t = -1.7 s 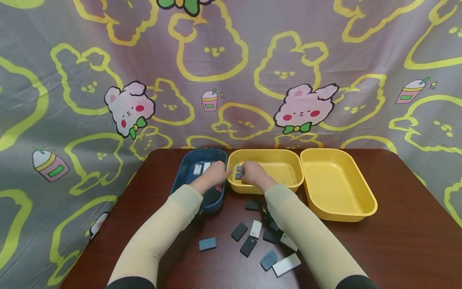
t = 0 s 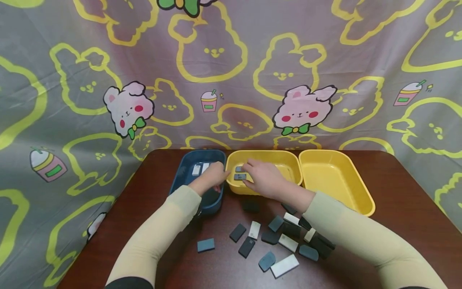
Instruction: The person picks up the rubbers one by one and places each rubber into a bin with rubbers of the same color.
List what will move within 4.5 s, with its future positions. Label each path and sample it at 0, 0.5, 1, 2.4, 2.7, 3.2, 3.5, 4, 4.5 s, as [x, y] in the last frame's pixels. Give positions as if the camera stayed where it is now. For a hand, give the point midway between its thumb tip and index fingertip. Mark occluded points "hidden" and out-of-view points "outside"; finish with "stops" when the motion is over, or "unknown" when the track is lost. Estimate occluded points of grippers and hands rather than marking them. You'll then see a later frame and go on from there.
blue rectangular rubber: [206, 245] [206, 245] [206, 245] [205, 248] [210, 247] [217, 243] [223, 234] [234, 218] [242, 197]
right hand: [242, 178] [239, 199] [224, 223] [206, 248] [212, 245] [220, 240] [226, 232] [236, 219] [243, 200]

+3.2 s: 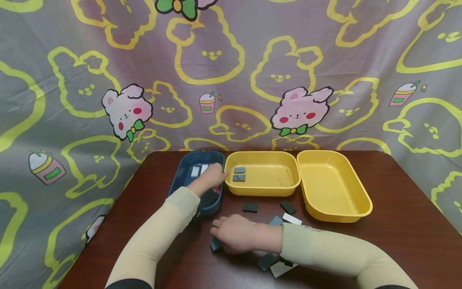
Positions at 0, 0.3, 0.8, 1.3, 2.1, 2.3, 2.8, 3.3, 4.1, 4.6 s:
blue rectangular rubber: [217, 244] [222, 235] [233, 219] [241, 198] [247, 176] [245, 174] [238, 182] stops
right hand: [219, 241] [225, 233] [235, 219] [242, 201] [247, 179] [245, 177] [240, 184] [241, 185] [242, 186] [247, 175]

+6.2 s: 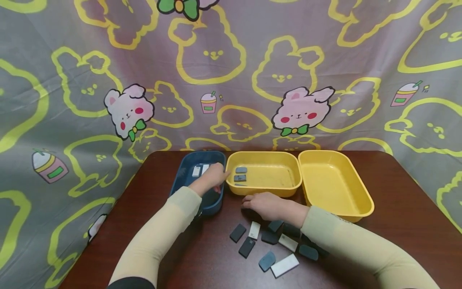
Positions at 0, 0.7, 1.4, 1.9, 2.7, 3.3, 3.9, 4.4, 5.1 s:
black rubber: hidden [251, 207] [269, 197] [291, 175] [312, 161] [308, 169] stops
left hand: [227, 177] [226, 177] [226, 178] [229, 162] [291, 183] [303, 189] [303, 189] unknown
right hand: [249, 210] [249, 207] [265, 203] [291, 179] [311, 162] [309, 171] [305, 170] [306, 168] [307, 159]

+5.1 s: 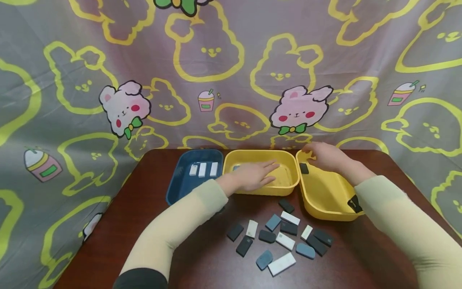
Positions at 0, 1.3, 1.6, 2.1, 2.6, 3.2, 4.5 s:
blue rectangular rubber: [273, 222] [273, 222] [272, 223] [272, 224] [270, 221] [265, 195] [252, 163]
left hand: [277, 173] [222, 176] stops
right hand: [305, 158] [272, 221] [270, 222] [271, 224] [269, 222] [265, 201] [256, 165]

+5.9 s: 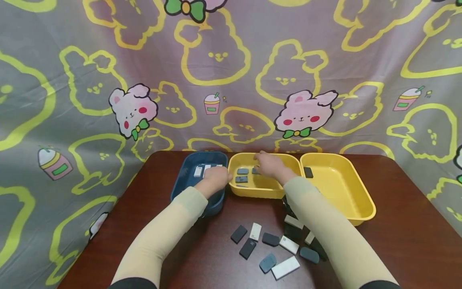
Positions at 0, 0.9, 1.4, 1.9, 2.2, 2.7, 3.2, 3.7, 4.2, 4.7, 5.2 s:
white rubber: [256, 232] [256, 232] [256, 232] [255, 232] [255, 232] [255, 225] [254, 206] [238, 190] [211, 184] [201, 194] [196, 193]
left hand: [227, 180] [226, 180] [226, 180] [226, 180] [226, 180] [227, 181] [223, 176] [192, 167] [178, 178] stops
right hand: [254, 164] [255, 203] [253, 234] [253, 235] [254, 236] [252, 228] [251, 211] [234, 193] [209, 189] [201, 194] [197, 192]

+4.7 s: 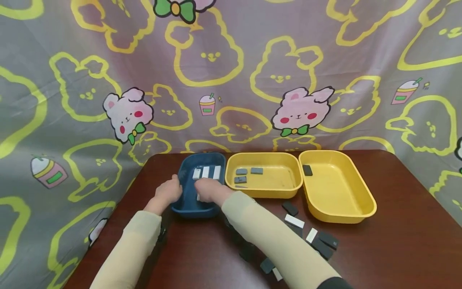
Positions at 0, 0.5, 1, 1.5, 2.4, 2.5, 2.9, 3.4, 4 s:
white rubber: [199, 196] [195, 195] [195, 195] [194, 190] stops
right hand: [199, 196] [195, 194] [196, 201] [196, 204] [197, 190] [198, 189] [214, 185] [246, 184] [283, 203]

